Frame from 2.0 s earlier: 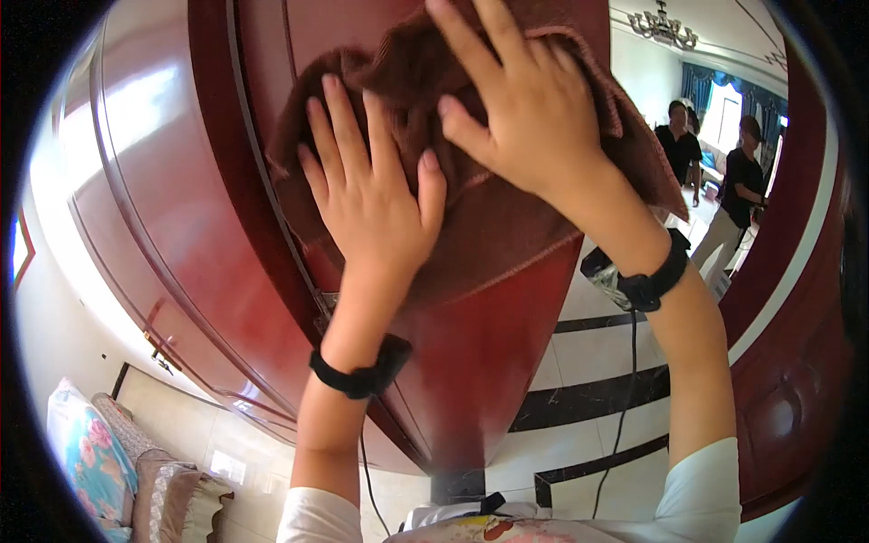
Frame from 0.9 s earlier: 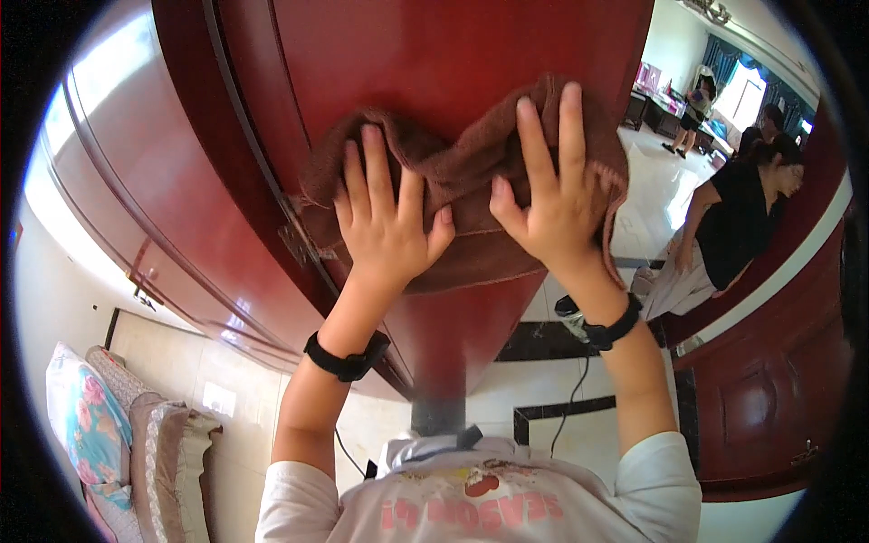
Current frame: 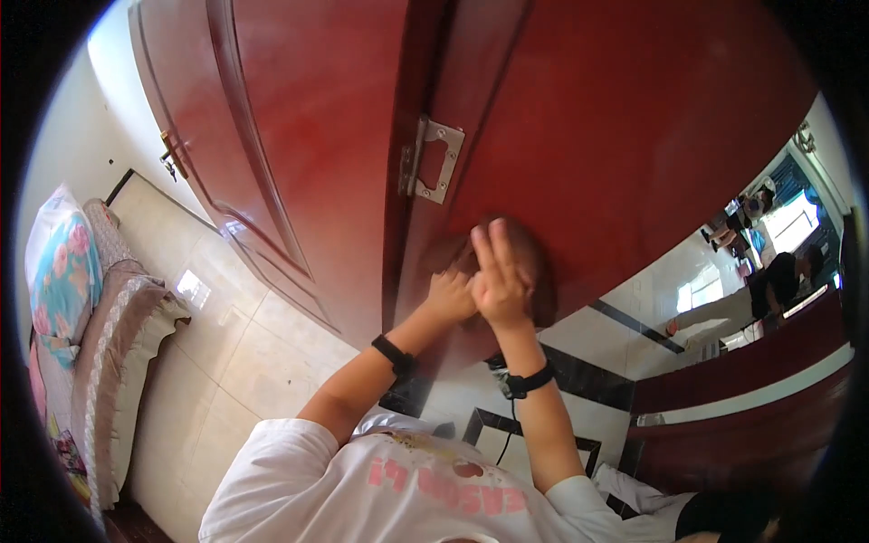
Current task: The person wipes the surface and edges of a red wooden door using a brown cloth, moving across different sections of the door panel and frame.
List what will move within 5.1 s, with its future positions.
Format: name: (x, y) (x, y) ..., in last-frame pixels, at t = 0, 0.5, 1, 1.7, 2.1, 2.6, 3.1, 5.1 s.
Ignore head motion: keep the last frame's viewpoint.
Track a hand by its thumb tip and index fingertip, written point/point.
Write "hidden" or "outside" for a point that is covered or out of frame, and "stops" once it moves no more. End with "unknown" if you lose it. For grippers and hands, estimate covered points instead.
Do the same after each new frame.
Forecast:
brown cloth: (486, 269) (441, 296) (331, 348) (345, 525) outside outside outside hidden
left hand: (485, 282)/(484, 260) (422, 314)/(421, 298) (331, 334)/(326, 330) (286, 526)/(292, 510) outside outside outside unknown
right hand: (489, 262)/(479, 230) (469, 287)/(460, 274) (343, 282)/(324, 275) (333, 416)/(324, 412) outside outside outside unknown

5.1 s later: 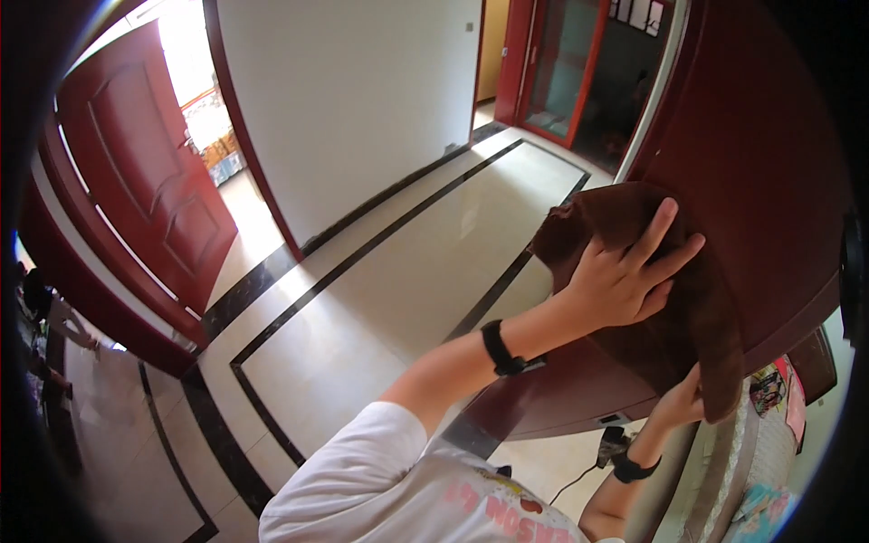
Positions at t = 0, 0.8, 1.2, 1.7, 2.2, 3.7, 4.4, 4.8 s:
brown cloth: (659, 292) (700, 211) (680, 241) (664, 308) (679, 337) (726, 333) (659, 364) (694, 335)
left hand: (662, 274)/(693, 237) (699, 220)/(712, 158) (655, 240)/(670, 188) (664, 321)/(669, 272) (666, 350)/(668, 310) (744, 356)/(776, 300) (678, 361)/(703, 328) (718, 329)/(762, 287)
right hand: (707, 358)/(723, 355) (729, 231)/(757, 201) (675, 249)/(699, 206) (672, 370)/(693, 333) (667, 372)/(696, 347) (690, 369)/(716, 323) (662, 376)/(684, 342) (692, 353)/(728, 312)

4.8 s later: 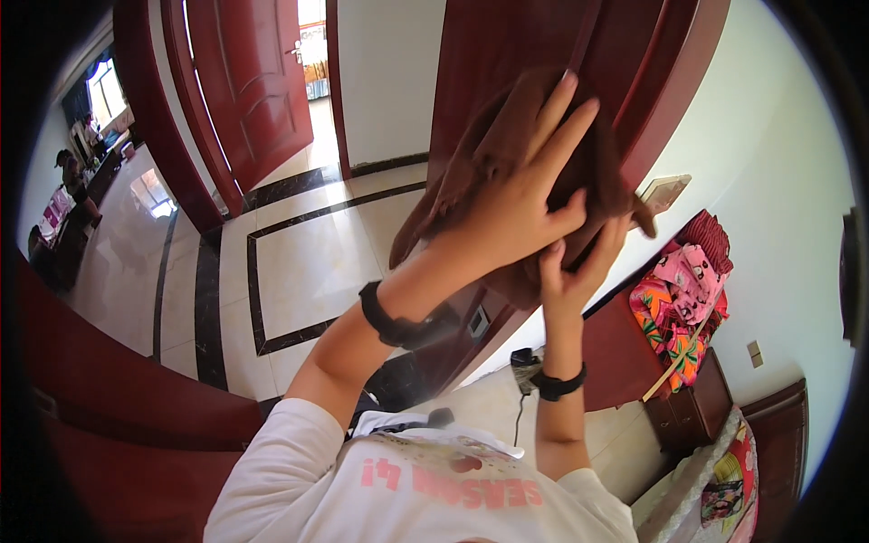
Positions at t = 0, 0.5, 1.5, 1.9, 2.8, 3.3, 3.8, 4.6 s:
brown cloth: (523, 176) (514, 237) (547, 189) (530, 246) (510, 217) (526, 139) (529, 129) (526, 96)
left hand: (574, 196)/(595, 113) (525, 249)/(540, 180) (537, 191)/(505, 111) (483, 259)/(463, 195) (480, 215)/(479, 153) (515, 131)/(525, 78) (515, 138)/(524, 80) (505, 114)/(521, 66)
right hand: (553, 238)/(611, 204) (518, 271)/(563, 252) (515, 219)/(565, 168) (503, 267)/(540, 228) (501, 257)/(530, 224) (542, 210)/(597, 172) (550, 146)/(600, 88) (557, 93)/(569, 39)

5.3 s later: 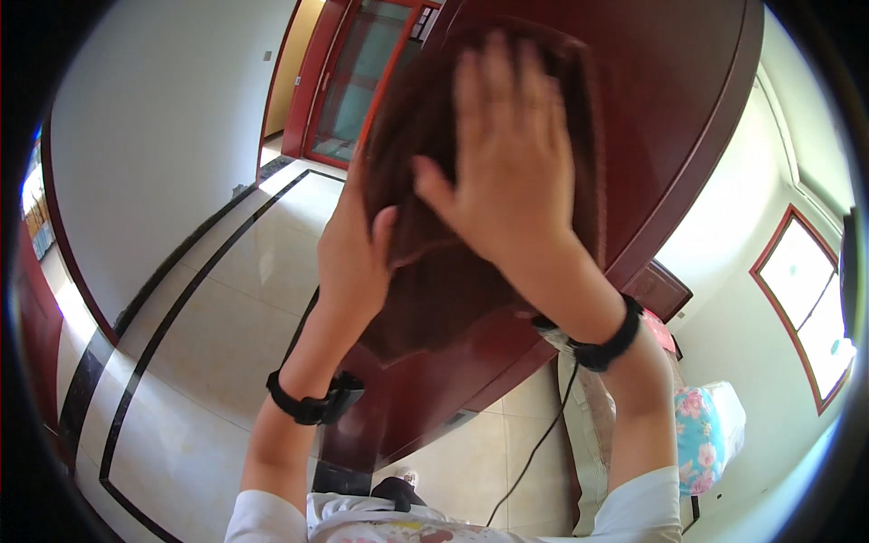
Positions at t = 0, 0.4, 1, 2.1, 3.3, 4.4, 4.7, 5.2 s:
brown cloth: (455, 204) (404, 246) (510, 226) (502, 297) (472, 352) (439, 367) (434, 376) (422, 392)
left hand: (391, 208)/(365, 152) (352, 260)/(350, 226) (471, 230)/(473, 150) (495, 291)/(497, 225) (428, 348)/(396, 292) (435, 365)/(408, 316) (436, 380)/(422, 338) (414, 391)/(405, 357)
right hand: (425, 162)/(472, 58) (360, 201)/(361, 121) (543, 243)/(609, 190) (549, 303)/(584, 261) (479, 374)/(507, 340) (470, 401)/(501, 373) (469, 402)/(510, 380) (447, 411)/(483, 391)

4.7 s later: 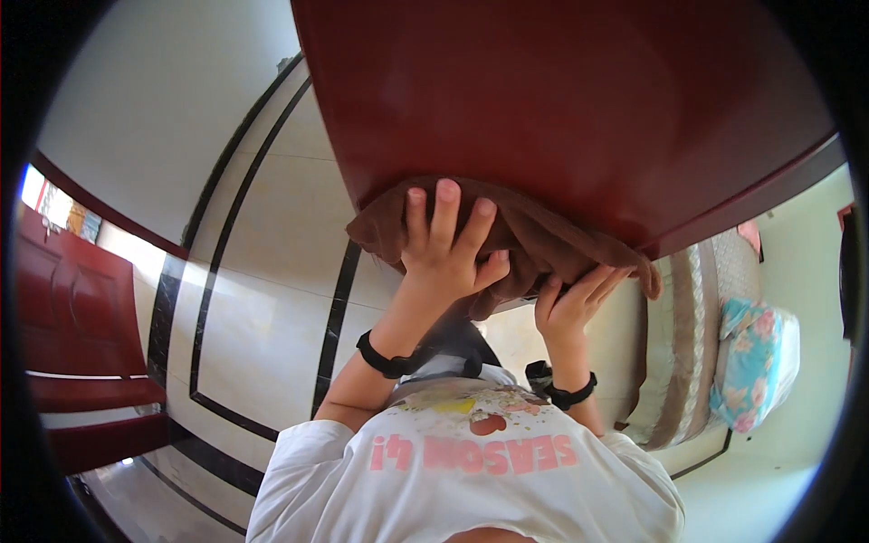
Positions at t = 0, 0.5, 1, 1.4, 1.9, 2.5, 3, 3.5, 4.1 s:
brown cloth: (505, 244) (492, 259) (500, 214) (438, 242) (494, 216) (487, 254) (487, 250) (489, 244) (492, 253)
left hand: (507, 251)/(481, 198) (480, 259)/(466, 218) (500, 202)/(506, 138) (440, 220)/(371, 191) (500, 192)/(465, 143) (506, 249)/(501, 210) (528, 254)/(528, 203) (551, 262)/(558, 221) (547, 265)/(550, 254)
right hand: (550, 276)/(604, 259) (525, 278)/(569, 262) (550, 269)/(625, 235) (442, 269)/(462, 223) (511, 249)/(528, 185) (500, 285)/(520, 245) (495, 286)/(527, 245) (499, 300)/(535, 257) (508, 299)/(532, 262)

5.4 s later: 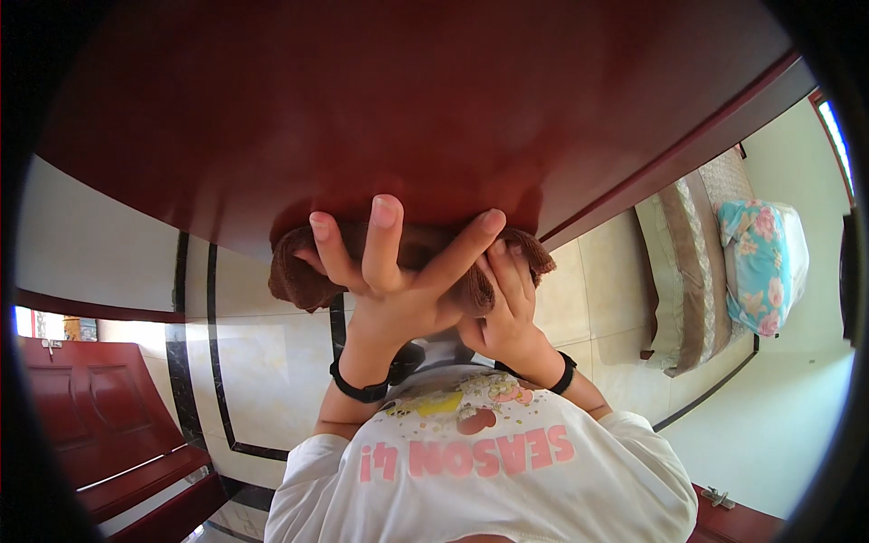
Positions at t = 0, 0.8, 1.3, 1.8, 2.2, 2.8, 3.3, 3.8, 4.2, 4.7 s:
brown cloth: (414, 258) (438, 260) (435, 259) (442, 264) (430, 255) (437, 228) (342, 272) (373, 258) (373, 280) (348, 295)
left hand: (487, 258)/(489, 218) (463, 253)/(432, 209) (454, 248)/(435, 207) (481, 257)/(424, 207) (422, 305)/(345, 262) (413, 243)/(355, 198) (356, 260)/(318, 235) (380, 239)/(345, 220) (355, 284)/(340, 272) (321, 319)/(312, 302)
right hand: (461, 292)/(465, 253) (485, 268)/(474, 215) (483, 268)/(477, 215) (483, 272)/(492, 223) (479, 266)/(505, 208) (466, 248)/(482, 173) (363, 297)/(337, 273) (411, 290)/(394, 254) (402, 299)/(378, 271) (332, 297)/(298, 258)

